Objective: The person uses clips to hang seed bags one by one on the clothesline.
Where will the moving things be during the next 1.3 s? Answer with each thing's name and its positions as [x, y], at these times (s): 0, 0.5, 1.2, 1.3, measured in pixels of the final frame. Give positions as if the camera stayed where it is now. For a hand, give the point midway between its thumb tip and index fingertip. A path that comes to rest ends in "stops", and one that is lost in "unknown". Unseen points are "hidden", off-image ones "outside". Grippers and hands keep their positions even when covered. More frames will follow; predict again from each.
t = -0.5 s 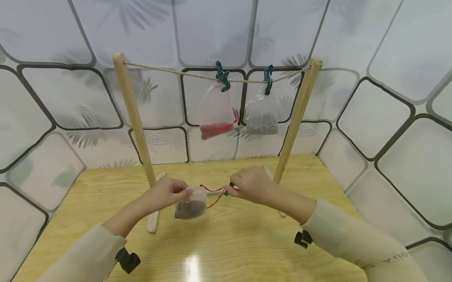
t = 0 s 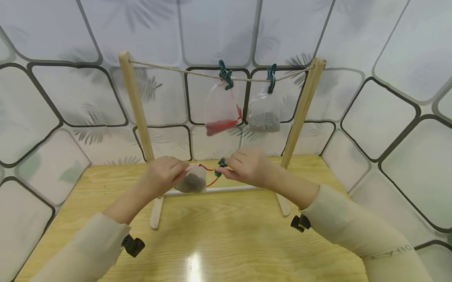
translucent bag of dark brown seeds with red drawstring: [192, 179] [183, 156] [186, 121] [186, 119]
dark green clip: [220, 167] [208, 128] [192, 76] [191, 72]
left hand: [189, 166] [180, 138] [179, 100] [179, 98]
right hand: [224, 168] [215, 130] [197, 74] [196, 71]

